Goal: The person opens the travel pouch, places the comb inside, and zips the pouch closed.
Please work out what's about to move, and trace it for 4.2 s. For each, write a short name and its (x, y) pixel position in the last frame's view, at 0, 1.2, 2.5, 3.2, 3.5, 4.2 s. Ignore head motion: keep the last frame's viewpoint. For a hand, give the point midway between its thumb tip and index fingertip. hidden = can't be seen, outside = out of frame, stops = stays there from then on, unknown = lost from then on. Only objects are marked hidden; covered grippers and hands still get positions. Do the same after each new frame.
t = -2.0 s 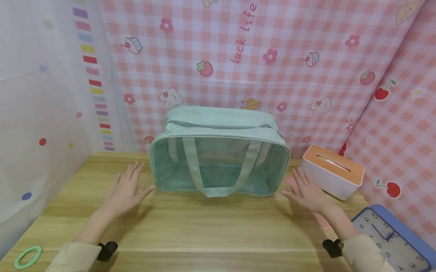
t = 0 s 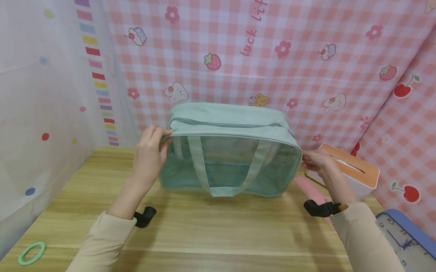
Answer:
right hand: (294, 152) (299, 139) (285, 117) (276, 117) (273, 117) (259, 115)

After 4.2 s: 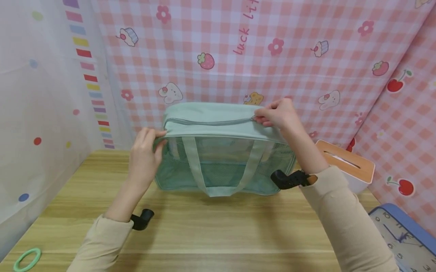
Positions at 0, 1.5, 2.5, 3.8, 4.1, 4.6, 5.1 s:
right hand: (253, 114) (237, 116) (216, 117) (187, 117) (176, 116) (176, 115) (261, 107)

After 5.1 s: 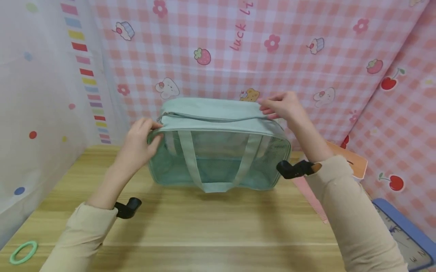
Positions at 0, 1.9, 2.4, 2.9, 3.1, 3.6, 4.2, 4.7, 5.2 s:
pink comb: (311, 198) (311, 184) (317, 146) (304, 105) (288, 106) (255, 113) (231, 122) (227, 123) (210, 161)
right hand: (257, 103) (316, 186) (330, 149) (326, 116) (311, 113) (275, 115) (251, 119) (242, 122) (241, 118)

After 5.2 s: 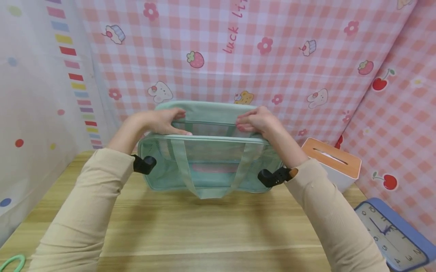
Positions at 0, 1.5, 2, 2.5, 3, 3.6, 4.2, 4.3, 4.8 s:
left hand: (188, 122) (160, 138) (160, 138) stops
right hand: (236, 120) (168, 118) (159, 116) (174, 110) (182, 116) (187, 112) (188, 110) (188, 110) (204, 112)

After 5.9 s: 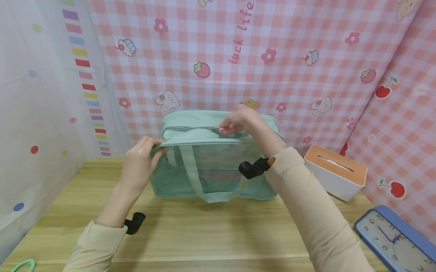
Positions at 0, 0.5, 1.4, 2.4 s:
right hand: (225, 119) (227, 122) (249, 119) unknown

